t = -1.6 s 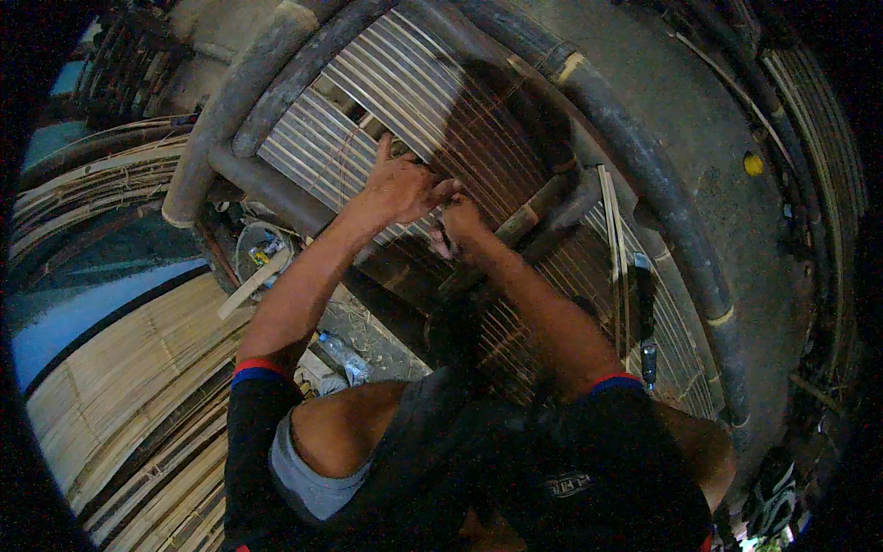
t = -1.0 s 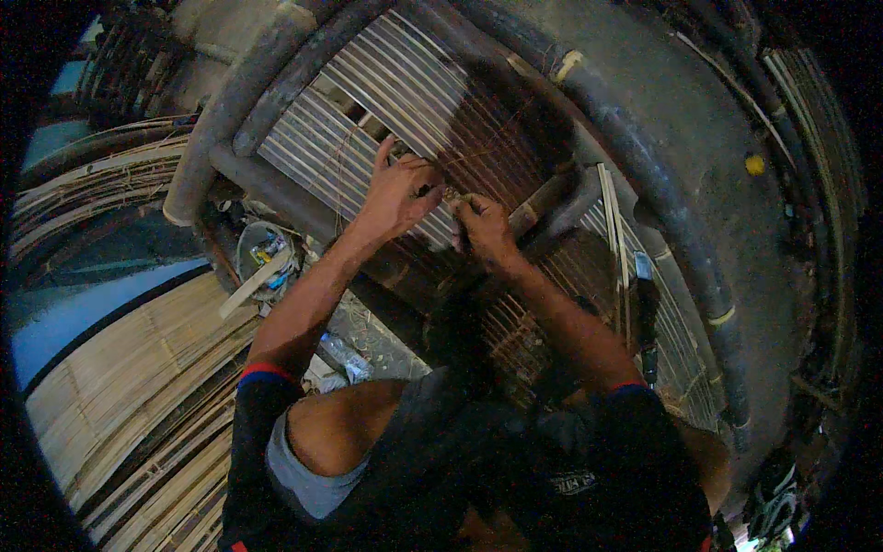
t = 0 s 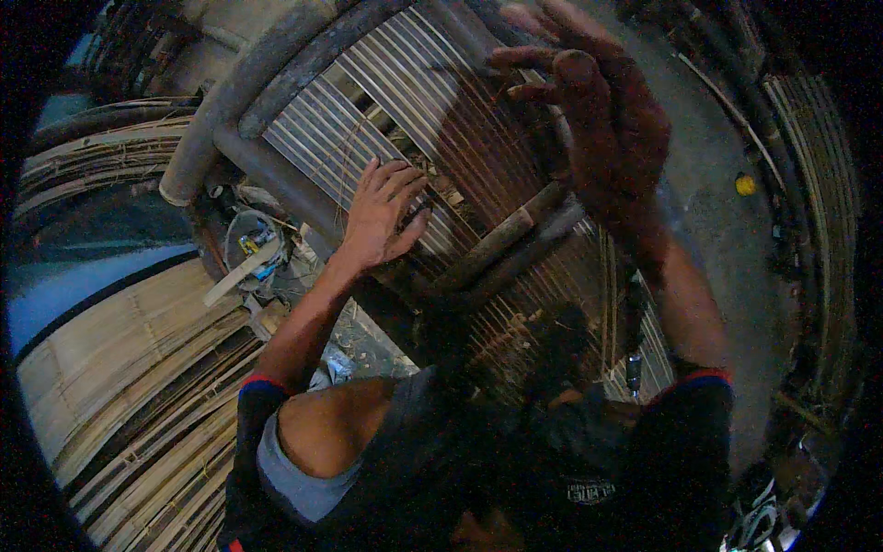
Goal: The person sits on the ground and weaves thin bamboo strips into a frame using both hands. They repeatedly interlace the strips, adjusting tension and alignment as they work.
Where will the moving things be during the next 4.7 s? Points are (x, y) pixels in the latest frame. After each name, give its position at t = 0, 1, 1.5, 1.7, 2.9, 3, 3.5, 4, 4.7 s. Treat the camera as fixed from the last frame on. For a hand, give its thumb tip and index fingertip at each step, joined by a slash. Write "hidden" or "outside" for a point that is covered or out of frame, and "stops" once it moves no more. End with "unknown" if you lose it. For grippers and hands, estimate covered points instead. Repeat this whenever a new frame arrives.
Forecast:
thin brown binding strip: (484, 206) (607, 260) (613, 233) (606, 226) (461, 172) (454, 171) (452, 180) (451, 188) (454, 191)
left hand: (426, 211)/(426, 185) (455, 224)/(453, 213) (428, 206)/(448, 178) (434, 205)/(453, 175) (445, 170)/(439, 172) (449, 169)/(439, 175) (459, 176)/(441, 161) (443, 186)/(445, 172) (450, 197)/(444, 192)
right hand: (573, 71)/(550, 67) (821, 298)/(792, 325) (805, 248)/(784, 278) (809, 248)/(789, 277) (478, 230)/(473, 211) (449, 223)/(446, 210) (450, 169)/(430, 191) (456, 216)/(469, 206) (443, 205)/(439, 206)

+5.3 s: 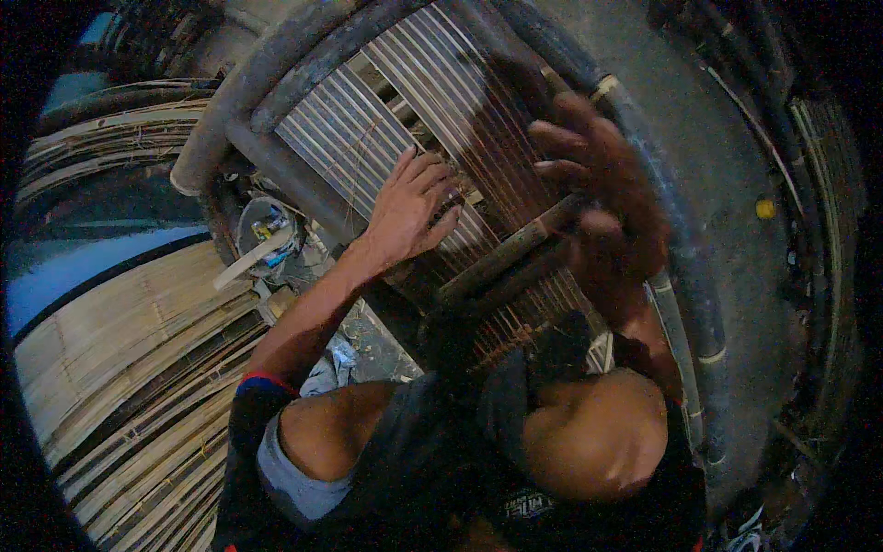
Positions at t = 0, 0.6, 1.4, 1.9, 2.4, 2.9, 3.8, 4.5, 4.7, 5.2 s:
thin brown binding strip: (517, 227) (592, 289) hidden hidden hidden hidden hidden hidden hidden hidden
thin brown binding strip: (359, 152) (359, 152) (359, 152) (347, 211) (364, 164) (330, 186) (309, 210) (272, 170) (262, 142) (286, 199)
left hand: (457, 210)/(454, 188) (469, 207)/(469, 186) (464, 266)/(467, 249) (448, 249)/(448, 235) (409, 209)/(402, 200) (367, 230)/(329, 215) (276, 250)/(307, 250) (383, 230)/(392, 224) (337, 180)/(303, 167) (363, 135)/(362, 129)
right hand: (600, 144)/(554, 128) (757, 341)/(711, 388) (617, 314)/(604, 279) (399, 221)/(349, 178) (363, 151)/(369, 145) (345, 255)/(326, 238) (335, 278)/(305, 243) (255, 104)/(304, 104) (237, 107)/(278, 105) (196, 321)/(197, 308)

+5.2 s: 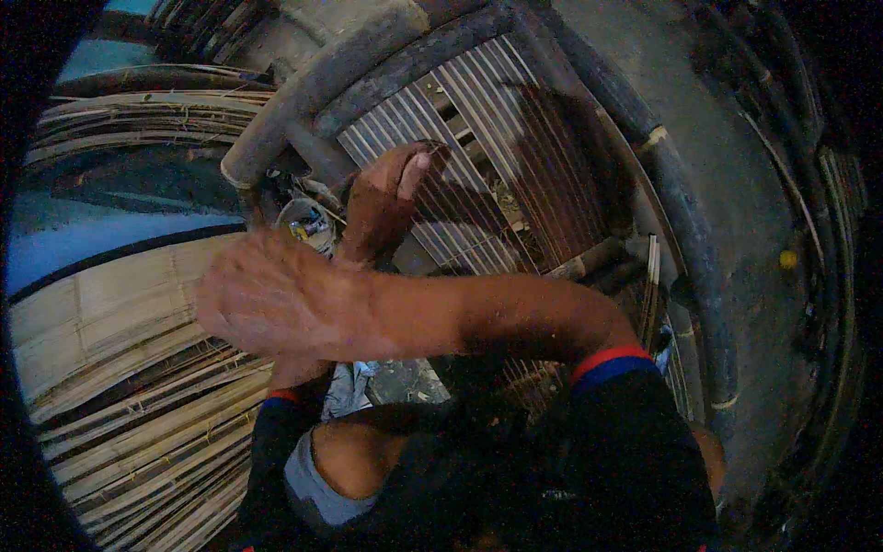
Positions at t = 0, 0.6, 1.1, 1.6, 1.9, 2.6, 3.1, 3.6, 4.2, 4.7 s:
thin brown binding strip: (352, 214) (351, 231) (383, 165) (451, 159) (461, 152) (447, 133) (472, 146) (467, 146) (452, 154) (472, 160)
left hand: (427, 160)/(424, 154) (402, 126)/(413, 146) (441, 95)/(441, 91) (480, 125)/(440, 136) (485, 118)/(457, 129) (413, 46)/(408, 65) (463, 137)/(453, 128) (467, 149)/(467, 142) (435, 141)/(427, 128) (458, 157)/(452, 164)
right hand: (241, 318)/(244, 306) (380, 235)/(362, 189) (438, 124)/(436, 134) (459, 122)/(447, 123) (456, 147)/(449, 152) (479, 187)/(492, 190) (483, 155)/(481, 172) (465, 153)/(457, 164) (458, 156)/(447, 160) (485, 160)/(485, 161)

